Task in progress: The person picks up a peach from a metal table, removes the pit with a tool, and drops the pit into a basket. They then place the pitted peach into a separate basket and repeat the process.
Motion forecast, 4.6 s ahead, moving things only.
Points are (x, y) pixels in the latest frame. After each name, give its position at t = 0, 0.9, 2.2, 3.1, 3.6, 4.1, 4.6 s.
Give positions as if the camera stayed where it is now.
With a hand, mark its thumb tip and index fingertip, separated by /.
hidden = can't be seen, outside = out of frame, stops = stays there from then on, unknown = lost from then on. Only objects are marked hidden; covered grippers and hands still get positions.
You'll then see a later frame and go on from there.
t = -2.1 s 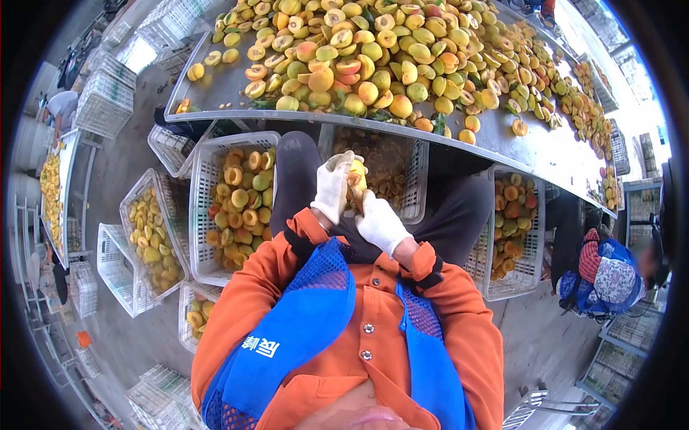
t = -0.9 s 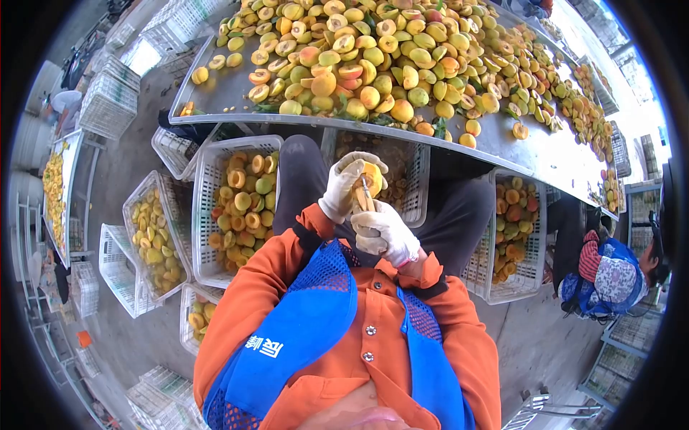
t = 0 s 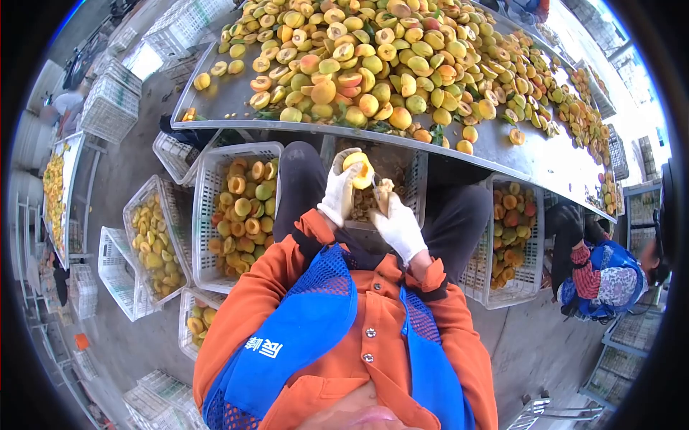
wooden-handled pitting tool: (382, 198) (391, 186) (365, 186) (366, 164) (365, 188) (362, 192) (363, 183)
yellow-orange peach half: hidden hidden (360, 170) (357, 180) (356, 174) (351, 184) (354, 170)
left hand: (360, 165)/(359, 153) (325, 94)/(335, 87) (343, 150)/(359, 156) (353, 154)/(365, 162) (338, 145)/(363, 159) (345, 154)/(358, 169) (330, 147)/(356, 153)
right hand: (373, 215)/(382, 203) (385, 199)/(395, 193) (364, 203)/(375, 194) (364, 181)/(371, 163) (365, 202)/(377, 194) (369, 210)/(378, 201) (366, 200)/(374, 188)

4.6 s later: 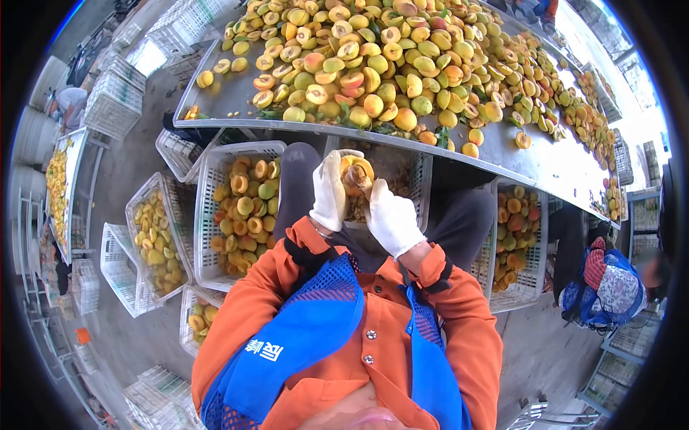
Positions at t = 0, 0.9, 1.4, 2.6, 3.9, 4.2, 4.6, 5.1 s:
wooden-handled pitting tool: (366, 187) (359, 195) (352, 194) (355, 195) (399, 186) (402, 198) (385, 192) (400, 192)
yellow-orange peach half: (356, 174) (352, 181) (347, 176) (355, 177) (363, 180) (295, 170) hidden hidden
left hand: (333, 151)/(359, 157) (335, 163)/(349, 160) (335, 163)/(345, 158) (340, 159)/(354, 158) (364, 168)/(365, 161) (292, 154)/(294, 150) (335, 145)/(335, 135) (360, 177)/(366, 160)
right hand: (368, 205)/(377, 192) (351, 211)/(354, 210) (349, 211)/(353, 207) (346, 215)/(350, 216) (397, 209)/(402, 178) (398, 213)/(402, 195) (386, 196)/(387, 188) (402, 201)/(403, 191)

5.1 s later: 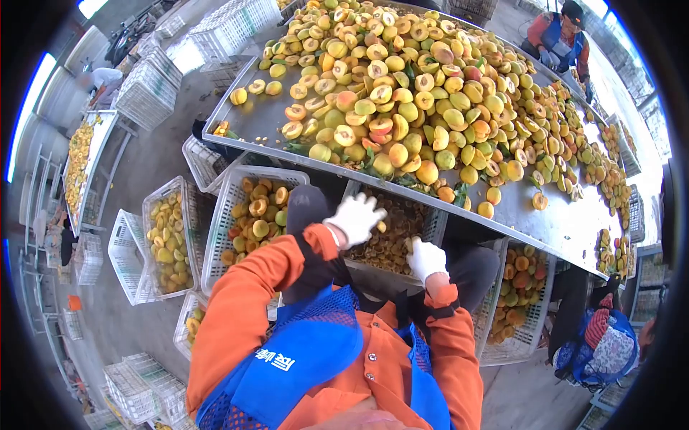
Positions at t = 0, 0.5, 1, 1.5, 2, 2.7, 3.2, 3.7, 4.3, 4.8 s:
wooden-handled pitting tool: (410, 245) (397, 236) (386, 229) (382, 240) (379, 242) (370, 250) (369, 255) (403, 249) (399, 229) (396, 242)
yellow peach half: (344, 135) (345, 137) (378, 211) (382, 227) (382, 228) (375, 233) (376, 239) (379, 224) hidden hidden
left hand: (374, 227)/(383, 211) (349, 137)/(345, 126) (368, 191)/(386, 194) (367, 207)/(388, 215) (368, 207)/(385, 215) (363, 211)/(381, 222) (365, 214)/(385, 225) (378, 209)/(390, 210) (385, 224)/(388, 221) (282, 139)/(279, 137)
right hand: (411, 254)/(414, 244) (395, 248)/(404, 240) (384, 242)/(395, 241) (377, 261)/(389, 257) (372, 260)/(381, 254) (365, 265)/(374, 257) (359, 274)/(360, 273) (394, 266)/(401, 243) (395, 237)/(403, 238) (390, 252)/(401, 249)

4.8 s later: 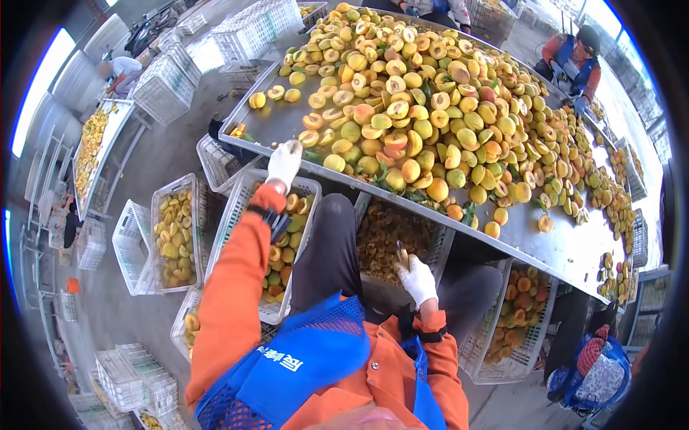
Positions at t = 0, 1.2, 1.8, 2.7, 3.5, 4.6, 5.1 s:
wooden-handled pitting tool: (403, 256) (398, 249) (390, 255) (381, 262) (376, 268) (412, 272) (406, 267)
yellow peach half: (308, 139) (400, 239) (392, 241) (382, 247) (384, 250) hidden hidden
left hand: (299, 146)/(296, 144) (389, 223)/(404, 222) (376, 223)/(395, 225) (371, 224)/(390, 233) (375, 227)/(396, 235) (287, 204)/(283, 197) (314, 120)/(305, 107)
right hand: (397, 265)/(407, 263) (393, 266)/(404, 265) (379, 272)/(389, 266) (373, 279)/(378, 279) (366, 282)/(368, 287) (408, 282)/(413, 268) (402, 274)/(410, 270)

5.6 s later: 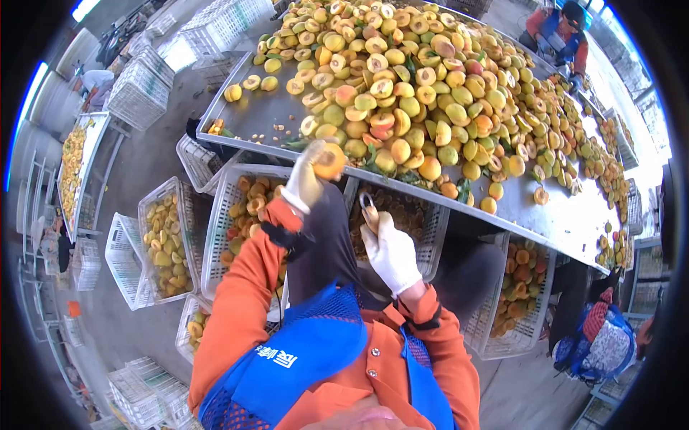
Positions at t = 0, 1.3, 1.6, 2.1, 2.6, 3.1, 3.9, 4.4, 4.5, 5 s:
wooden-handled pitting tool: (370, 214) (376, 245) (372, 248) (371, 259) (376, 254) (380, 257) (396, 264) (417, 251) (417, 250) (421, 242)
orange peach half: (327, 160) (377, 240) (374, 243) (379, 252) (384, 250) (389, 255) (403, 258) (372, 227) (338, 227) hidden
left hand: (321, 147)/(334, 145) (355, 219)/(371, 215) (363, 214)/(374, 221) (368, 221)/(381, 228) (373, 220)/(388, 224) (377, 226)/(393, 230) (404, 228)/(416, 240) (372, 206)/(380, 206) (336, 207)/(342, 201) (402, 239)/(413, 229)
right hand: (365, 230)/(377, 222) (366, 263)/(372, 259) (369, 266)/(381, 257) (364, 275)/(368, 271) (367, 271)/(379, 265) (374, 273)/(385, 267) (386, 279)/(381, 277) (406, 266)/(411, 251) (412, 263)/(422, 239) (418, 261)/(423, 235)

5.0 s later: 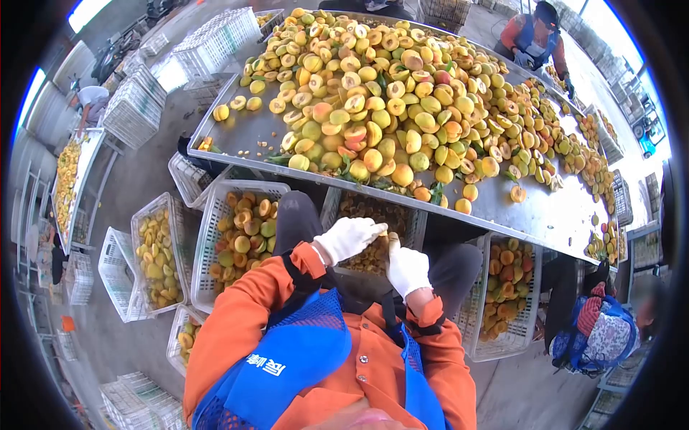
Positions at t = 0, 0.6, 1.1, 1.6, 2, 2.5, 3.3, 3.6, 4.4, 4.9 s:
wooden-handled pitting tool: (393, 241) (396, 252) (407, 235) (394, 222) (386, 234) (381, 244) (371, 244) (369, 249) stops
large yellow peach half: hidden hidden hidden (376, 180) (379, 220) (380, 229) (367, 226) (367, 230) (364, 230) (368, 234)
left hand: (373, 237)/(383, 228) (357, 197)/(365, 193) (377, 131)/(379, 124) (368, 174)/(379, 163) (366, 199)/(382, 202) (372, 212)/(381, 209) (355, 219)/(367, 203) (357, 214)/(368, 210) (357, 223)/(364, 210) (365, 211)/(382, 219)
right hand: (392, 259)/(395, 234) (401, 258)/(401, 254) (405, 245)/(413, 236) (386, 234)/(395, 225) (381, 248)/(393, 248) (374, 257)/(384, 260) (358, 260)/(357, 258) (357, 264)/(366, 259) (351, 268)/(354, 261) (356, 268)/(359, 261)

